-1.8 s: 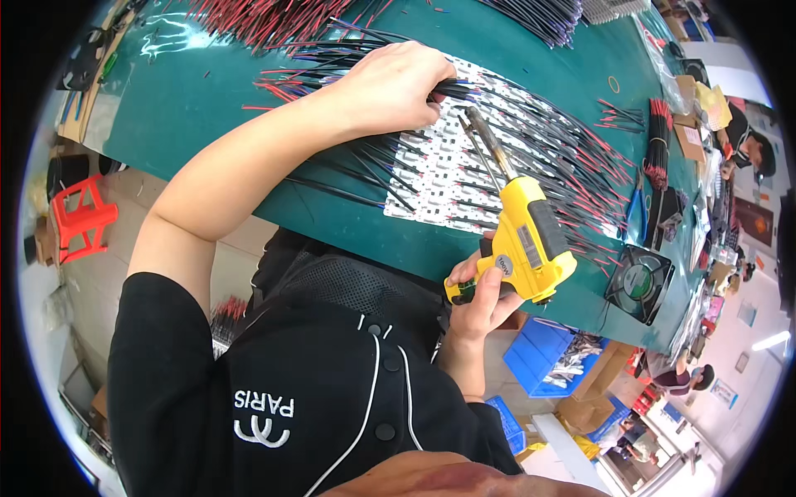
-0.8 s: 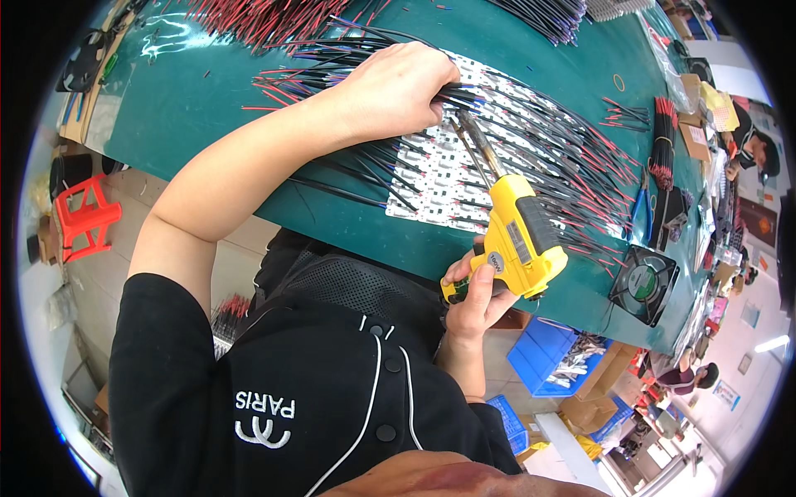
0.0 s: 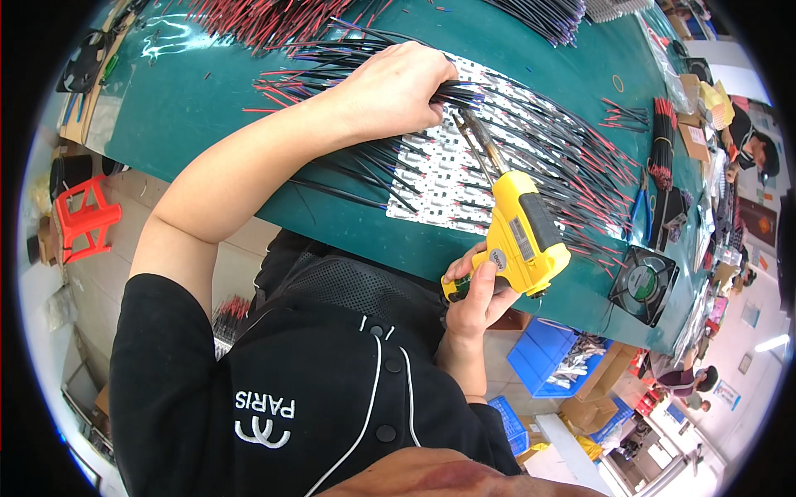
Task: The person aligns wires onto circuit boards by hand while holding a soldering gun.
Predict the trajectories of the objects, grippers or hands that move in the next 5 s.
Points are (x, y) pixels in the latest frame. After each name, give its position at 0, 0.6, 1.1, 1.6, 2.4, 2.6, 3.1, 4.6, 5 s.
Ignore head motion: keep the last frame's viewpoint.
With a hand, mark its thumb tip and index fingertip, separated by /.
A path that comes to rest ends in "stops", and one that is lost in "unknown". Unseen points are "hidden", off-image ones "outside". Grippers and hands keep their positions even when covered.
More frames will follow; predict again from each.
yellow soldering gun: (519, 225) (519, 226) (515, 224) (538, 245) (537, 251) (536, 248) (517, 232) (545, 255) (536, 265)
handful of black wires with blue tips: (448, 93) (447, 94) (447, 94) (440, 91) (430, 81) (439, 87) (439, 88) (424, 29) (433, 89)
left hand: (434, 105)/(439, 81) (433, 105)/(439, 86) (433, 103)/(434, 89) (431, 99)/(436, 79) (424, 91)/(423, 72) (432, 98)/(430, 80) (420, 103)/(418, 89) (439, 44)/(428, 30) (438, 102)/(435, 81)
right hand: (487, 262)/(489, 242) (488, 260)/(496, 232) (483, 258)/(489, 229) (508, 277)/(510, 240) (506, 283)/(510, 244) (504, 279)/(506, 241) (485, 268)/(489, 246) (506, 291)/(509, 254) (502, 297)/(501, 263)

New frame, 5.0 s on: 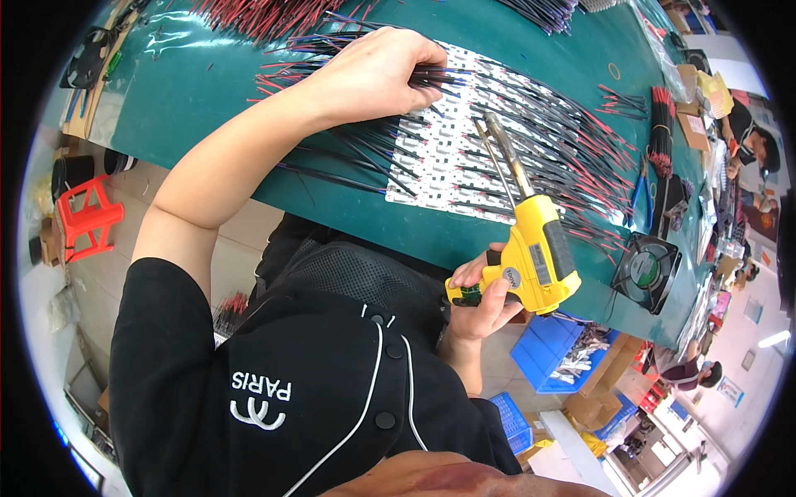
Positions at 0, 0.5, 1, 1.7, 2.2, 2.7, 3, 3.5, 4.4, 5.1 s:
yellow soldering gun: (536, 246) (518, 233) (511, 228) (524, 234) (513, 234) (506, 232) (506, 232) (534, 252) (530, 258) (509, 242)
handful of black wires with blue tips: (429, 75) (430, 76) (434, 79) (436, 80) (435, 81) (436, 87) (437, 87) (432, 83) (424, 111) (430, 104)
left hand: (434, 87)/(431, 67) (425, 99)/(420, 82) (424, 101)/(420, 86) (423, 102)/(418, 86) (424, 100)/(417, 87) (423, 103)/(421, 89) (423, 103)/(419, 90) (424, 99)/(418, 85) (431, 121)/(428, 100) (422, 124)/(417, 106)
right hand: (502, 278)/(501, 245) (489, 266)/(493, 232) (477, 266)/(486, 242) (489, 269)/(493, 236) (479, 271)/(490, 243) (473, 267)/(493, 235) (474, 270)/(495, 236) (499, 286)/(501, 242) (499, 291)/(497, 248) (479, 281)/(495, 245)

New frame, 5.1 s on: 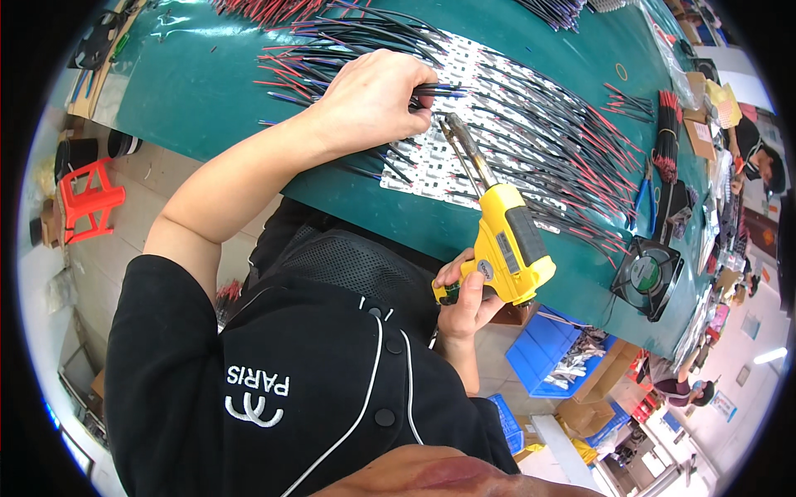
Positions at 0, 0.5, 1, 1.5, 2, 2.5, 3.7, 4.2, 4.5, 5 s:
yellow soldering gun: (506, 235) (521, 246) (510, 245) (503, 240) (517, 249) (502, 241) (500, 236) (519, 250) (520, 253) (528, 259)
handful of black wires with blue tips: (430, 91) (432, 91) (426, 85) (427, 97) (428, 97) (429, 99) (429, 99) (426, 99) (427, 111) (418, 100)
left hand: (421, 111)/(417, 93) (418, 113)/(415, 98) (418, 110)/(418, 97) (418, 107)/(425, 92) (419, 109)/(423, 90) (419, 109)/(423, 91) (422, 110)/(423, 92) (422, 108)/(425, 89) (418, 116)/(429, 93) outside
right hand: (473, 273)/(491, 238) (485, 280)/(497, 238) (476, 281)/(485, 251) (470, 278)/(482, 244) (483, 286)/(486, 248) (467, 279)/(488, 241) (464, 275)/(490, 240) (482, 282)/(489, 244) (484, 284)/(491, 245) (491, 289)/(496, 249)

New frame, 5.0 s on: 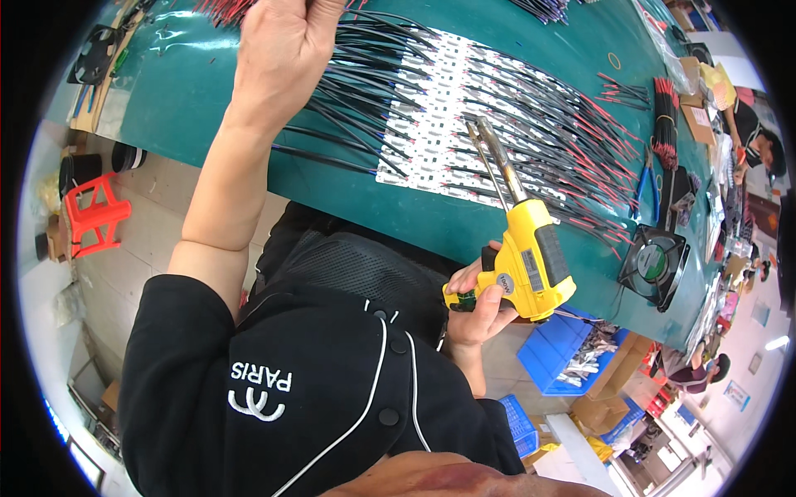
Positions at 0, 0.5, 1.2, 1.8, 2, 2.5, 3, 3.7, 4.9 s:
yellow soldering gun: (531, 251) (532, 257) (508, 251) (499, 245) (497, 245) (511, 255) (503, 257) stops
handful of black wires with blue tips: (412, 99) (401, 87) (411, 100) (419, 103) (420, 104) (416, 103) (418, 109) stops
left hand: outside (419, 94)/(426, 77) (414, 116)/(413, 96) (410, 121)/(408, 103) (409, 121)/(408, 104) (408, 118)/(407, 102) (405, 125)/(412, 103) (407, 126)/(410, 107) (407, 127)/(407, 108)
right hand: (495, 282)/(499, 243) (497, 288)/(499, 248) (473, 286)/(479, 252) (462, 285)/(481, 249) (459, 285)/(486, 246) (474, 292)/(484, 250) (466, 296)/(470, 270) (459, 292)/(470, 262) (462, 293)/(471, 263)

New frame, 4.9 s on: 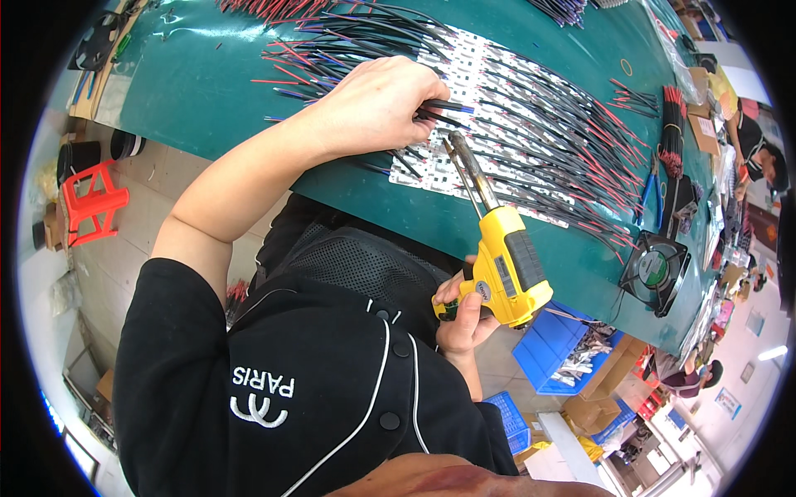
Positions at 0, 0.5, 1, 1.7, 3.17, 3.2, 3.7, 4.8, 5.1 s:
yellow soldering gun: (505, 257) (524, 269) (564, 274) (531, 264) (521, 266) (525, 270) (507, 261) (525, 269) (530, 268)
handful of black wires with blue tips: (435, 109) (435, 108) (427, 90) (406, 92) (424, 102) (424, 102) (414, 94) (402, 94) (379, 19)
left hand: (420, 122)/(422, 103) (420, 123)/(422, 103) (425, 103)/(429, 81) (426, 103)/(426, 89) (417, 122)/(417, 101) (417, 122)/(417, 101) (415, 116)/(415, 103) (409, 99)/(417, 90) (360, 31)/(364, 25)
right hand: (471, 292)/(478, 263) (485, 297)/(490, 254) (549, 324)/(530, 253) (504, 315)/(490, 247) (480, 314)/(479, 252) (483, 319)/(484, 252) (475, 316)/(467, 268) (492, 322)/(486, 251) (502, 318)/(494, 250)

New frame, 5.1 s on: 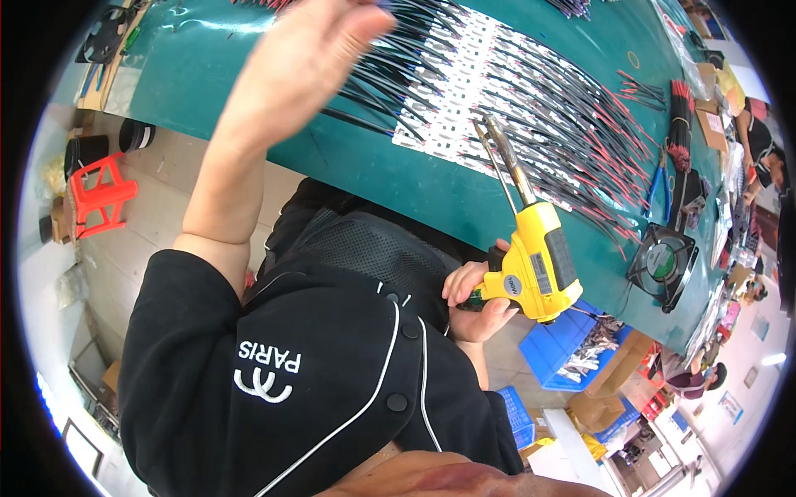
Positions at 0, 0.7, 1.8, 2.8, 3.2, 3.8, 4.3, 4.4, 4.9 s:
yellow soldering gun: (537, 253) (524, 257) (504, 251) (504, 253) (505, 254) (506, 260) (503, 258) (504, 258) (531, 266)
handful of black wires with blue tips: (381, 6) (413, 107) (429, 106) (429, 106) (429, 105) (422, 104) (425, 110) (425, 110) (413, 109)
left hand: (362, 18)/(366, 13) (424, 117)/(420, 104) (415, 127)/(410, 109) (417, 126)/(414, 109) (416, 125)/(412, 110) (414, 123)/(422, 97) (414, 124)/(418, 104) (414, 124)/(418, 104) (411, 118)/(418, 103)
right hand: (509, 304)/(501, 236) (496, 309)/(487, 241) (472, 303)/(464, 263) unknown

